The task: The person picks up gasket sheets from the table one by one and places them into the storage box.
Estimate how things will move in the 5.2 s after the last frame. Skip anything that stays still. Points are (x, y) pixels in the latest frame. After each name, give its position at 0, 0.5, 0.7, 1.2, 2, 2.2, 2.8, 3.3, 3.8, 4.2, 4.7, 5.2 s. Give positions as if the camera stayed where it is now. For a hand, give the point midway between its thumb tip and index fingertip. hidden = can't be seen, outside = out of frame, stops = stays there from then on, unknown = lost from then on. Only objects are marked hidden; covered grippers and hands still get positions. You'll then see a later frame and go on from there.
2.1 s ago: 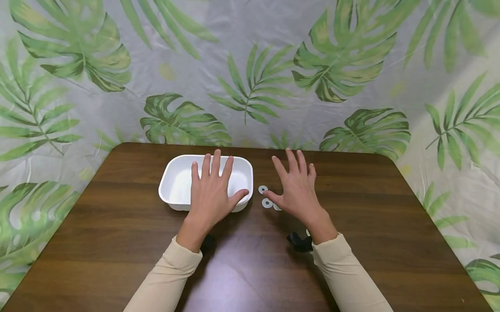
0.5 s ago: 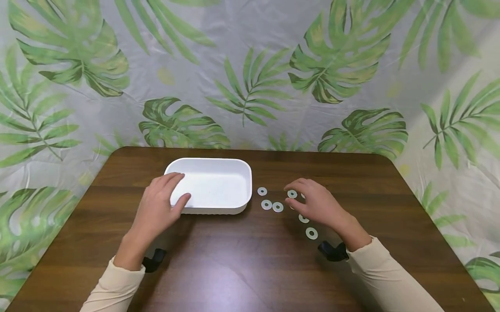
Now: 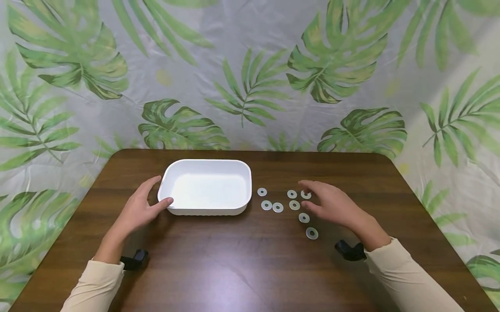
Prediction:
round metal gasket washer: (312, 233) (312, 233) (312, 233) (312, 233) (312, 233) (309, 232) (312, 230) (312, 230) (309, 226) (293, 209) (267, 182) (249, 173)
right hand: (303, 193) (314, 191) (319, 191) (321, 206) (311, 231) (311, 231) (311, 228) (312, 229) (309, 225) (295, 209) (269, 184) (249, 174)

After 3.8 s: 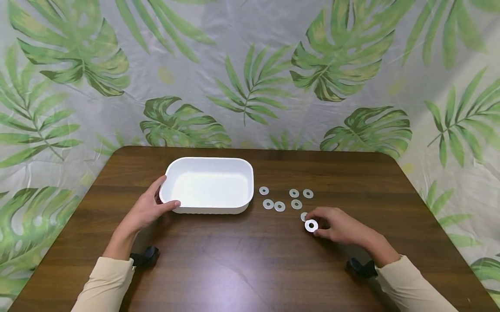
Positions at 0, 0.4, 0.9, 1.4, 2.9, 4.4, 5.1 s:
round metal gasket washer: (311, 225) (296, 209) (269, 181) (251, 172) (207, 177) (212, 190) (212, 190)
right hand: (311, 225) (298, 208) (271, 183) (252, 173) (210, 179) (264, 184) (304, 196)

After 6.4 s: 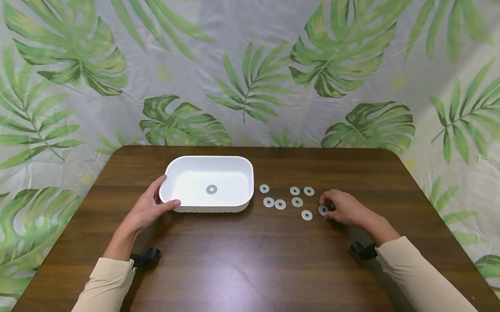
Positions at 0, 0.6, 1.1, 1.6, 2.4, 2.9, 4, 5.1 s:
round metal gasket washer: (323, 210) (326, 210) (326, 211) (325, 203) (299, 163) (263, 156) (230, 164) (227, 183)
right hand: (325, 210) (326, 209) (327, 211) (325, 204) (300, 165) (264, 158) (232, 166) (229, 161)

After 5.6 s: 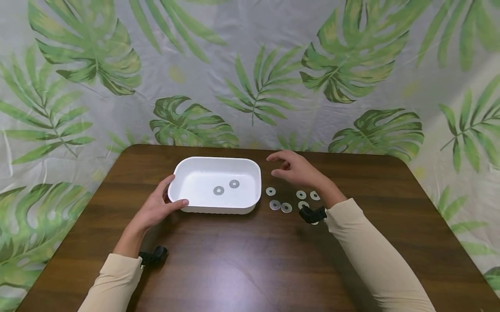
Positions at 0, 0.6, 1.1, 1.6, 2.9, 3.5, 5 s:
round metal gasket washer: (313, 219) (313, 219) (313, 219) (313, 219) (315, 219) (315, 219) (289, 180)
right hand: (273, 167) (301, 188) (315, 211) (313, 217) (316, 219) (316, 219) (290, 183)

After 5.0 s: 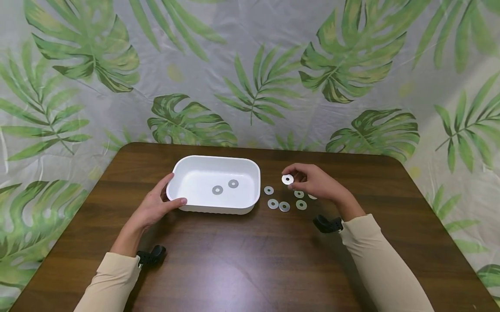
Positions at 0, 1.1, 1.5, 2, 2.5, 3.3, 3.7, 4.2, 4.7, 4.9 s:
round metal gasket washer: (287, 179) (234, 170) (232, 174) (229, 177) (228, 185) (230, 197) stops
right hand: (288, 182) (235, 172) (234, 175) (232, 178) (231, 174) (286, 182) (308, 187) (314, 192) stops

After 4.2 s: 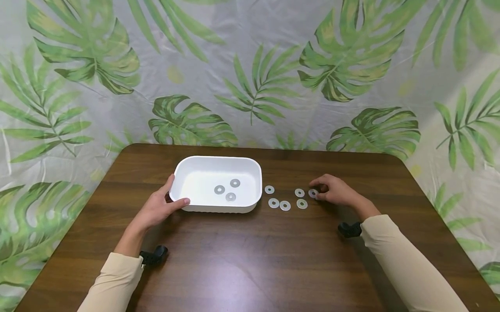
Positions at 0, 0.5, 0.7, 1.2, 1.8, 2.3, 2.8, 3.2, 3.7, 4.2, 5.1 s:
round metal gasket washer: (313, 193) (313, 193) (313, 193) (315, 193) (314, 194) (315, 192) (311, 183) (300, 174) (283, 166) (261, 163) (250, 166)
right hand: (315, 191) (316, 193) (316, 193) (316, 192) (316, 194) (316, 193) (312, 184) (301, 174) (284, 167) (262, 165) (250, 166)

